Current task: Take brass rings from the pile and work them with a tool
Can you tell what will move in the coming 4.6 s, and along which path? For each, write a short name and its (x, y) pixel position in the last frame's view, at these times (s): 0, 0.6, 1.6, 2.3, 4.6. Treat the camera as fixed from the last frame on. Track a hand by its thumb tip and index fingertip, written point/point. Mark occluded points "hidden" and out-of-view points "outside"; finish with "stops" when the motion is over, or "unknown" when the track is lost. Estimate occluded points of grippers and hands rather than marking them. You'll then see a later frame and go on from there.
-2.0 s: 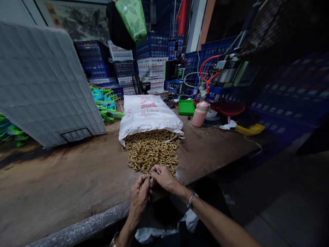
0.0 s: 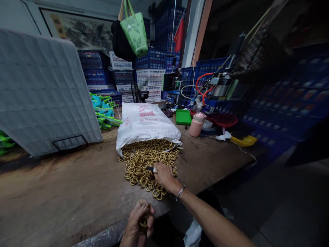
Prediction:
small knife with white-wrapped handle: (152, 169) (158, 171) (154, 178) (153, 181) (160, 166)
handful of brass rings: (144, 220) (144, 203) (139, 193) (142, 192) hidden
left hand: (147, 203)/(148, 208) (145, 188)/(146, 192) (145, 186)/(147, 186) (147, 186)/(147, 192) (166, 233)/(166, 235)
right hand: (157, 172)/(155, 170) (159, 174)/(155, 172) (148, 179)/(151, 191) (146, 181)/(148, 189) (163, 169)/(160, 167)

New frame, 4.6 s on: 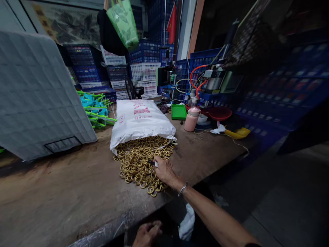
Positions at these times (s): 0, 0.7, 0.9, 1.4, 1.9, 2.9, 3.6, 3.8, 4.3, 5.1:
small knife with white-wrapped handle: (154, 163) (162, 194) (159, 202) (156, 199) (156, 196) (167, 177) (157, 168) (157, 172) (155, 175) (152, 185)
handful of brass rings: hidden (155, 211) (150, 214) (147, 218) (147, 208) (146, 217) (141, 213) (139, 191) (138, 194) (142, 194)
left hand: (160, 227)/(161, 228) (154, 213)/(157, 211) (152, 211)/(151, 214) (147, 218)/(150, 224) (146, 210)/(146, 216) (146, 209)/(149, 212) (143, 197)/(144, 199) (146, 188)/(145, 181) (144, 191)/(146, 188) (143, 190)/(144, 194)
right hand: (157, 166)/(154, 164) (156, 202)/(155, 204) (151, 207)/(154, 211) (148, 207)/(151, 219) (150, 195)/(151, 208) (169, 181)/(164, 176) (158, 171)/(157, 172) (154, 176)/(156, 180) (149, 180)/(151, 186) (149, 186)/(148, 191)

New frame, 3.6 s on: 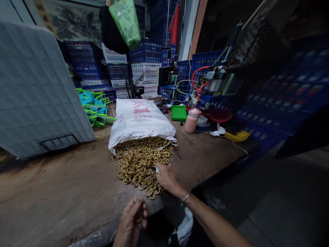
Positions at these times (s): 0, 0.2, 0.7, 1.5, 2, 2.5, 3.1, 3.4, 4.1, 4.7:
small knife with white-wrapped handle: (156, 169) (157, 174) (154, 177) (151, 187) (147, 186) (144, 168) (154, 174) (152, 180) (149, 183) (143, 191)
handful of brass rings: (139, 216) (137, 193) (137, 196) (141, 196) (140, 199) (134, 214) (139, 199) (139, 199) (139, 197) (135, 198)
left hand: (142, 199)/(143, 202) (145, 190)/(143, 183) (142, 193)/(145, 190) (142, 192)/(143, 196) (143, 195)/(143, 204) (136, 194)/(139, 196) (141, 186)/(141, 184) unknown
right hand: (157, 172)/(156, 173) (153, 178)/(155, 181) (148, 182)/(150, 188) (148, 188)/(147, 193) (154, 190)/(149, 187) (148, 170)/(148, 169) (145, 176)/(145, 183) (144, 180)/(145, 187) (142, 183)/(144, 193) (150, 195)/(145, 196)

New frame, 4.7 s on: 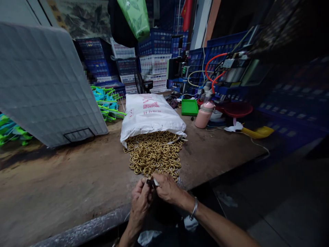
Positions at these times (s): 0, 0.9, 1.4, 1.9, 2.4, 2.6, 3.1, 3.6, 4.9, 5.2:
small knife with white-wrapped handle: (153, 182) (157, 162) (152, 158) (161, 162) (159, 167) (158, 170) (156, 171) (156, 171) (147, 155) (145, 155)
handful of brass rings: (147, 187) (148, 198) (144, 198) (143, 180) (145, 182) (146, 182) (148, 185) (146, 186) (141, 196) (139, 194)
left hand: (150, 181)/(150, 185) (150, 184)/(153, 191) (147, 184)/(148, 185) (149, 175)/(148, 173) (151, 179)/(152, 178) (149, 176)/(149, 178) (150, 178)/(152, 183) (148, 179)/(150, 184) (143, 180)/(146, 183) (140, 181)/(142, 181)
right hand: (160, 186)/(155, 186) (164, 166)/(160, 164) (158, 160)/(156, 158) (158, 167)/(161, 169) unknown

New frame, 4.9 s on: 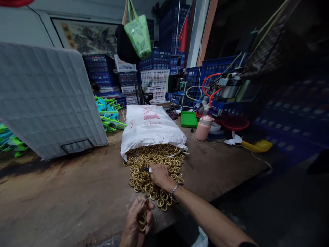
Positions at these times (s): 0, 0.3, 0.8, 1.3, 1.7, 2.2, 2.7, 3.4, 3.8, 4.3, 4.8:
small knife with white-wrapped handle: (148, 169) (146, 170) (147, 170) (158, 170) (161, 181) (162, 191) (164, 198) (162, 224) (161, 227) (166, 219) (159, 236)
handful of brass rings: (142, 220) (140, 217) (141, 213) (142, 196) (148, 200) (151, 205) (155, 215) (156, 227) (154, 232) (150, 246) outside
left hand: (144, 200)/(148, 203) (142, 201)/(143, 201) (141, 194)/(142, 207) (149, 190)/(148, 186) (155, 199)/(157, 191) (157, 203)/(158, 203) (156, 209)/(158, 214) (159, 224)/(158, 232) (157, 228)/(158, 238) (153, 242)/(154, 246) (153, 241)/outside
right hand: (154, 173)/(152, 170) (152, 171)/(150, 168) (154, 172)/(152, 170) (158, 173)/(156, 175) (157, 194)/(156, 192) (156, 194)/(158, 201) (158, 199)/(159, 207) (171, 227)/(162, 222) (171, 229)/(162, 220) (176, 227)/(166, 219) (169, 244)/(158, 234)

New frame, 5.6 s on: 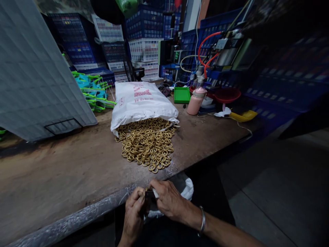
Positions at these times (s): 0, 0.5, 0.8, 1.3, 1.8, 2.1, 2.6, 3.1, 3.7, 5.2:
small knife with white-wrapped handle: (153, 193) (153, 194) (153, 194) (153, 189) (156, 174) (151, 172) (156, 163) (156, 159) (155, 160) (152, 176)
handful of brass rings: (144, 199) (144, 201) (143, 202) (136, 210) (133, 212) (134, 207) (139, 185) (143, 172) (145, 172) (147, 182)
left hand: (143, 195)/(144, 204) (144, 197)/(144, 206) (144, 199)/(145, 207) (138, 196)/(139, 208) (135, 193)/(141, 199) (135, 188)/(138, 193) (142, 169)/(142, 167) (145, 166)/(146, 168) (147, 166)/(147, 170) (150, 174)/(148, 178)
right hand: (161, 200)/(151, 193) (161, 200)/(153, 197) (159, 199)/(153, 198) (163, 194)/(156, 187) (162, 176)/(155, 171) (158, 173)/(152, 169) (151, 162)/(151, 167) (148, 163)/(151, 167) (147, 162)/(149, 165) (158, 176)/(153, 175)

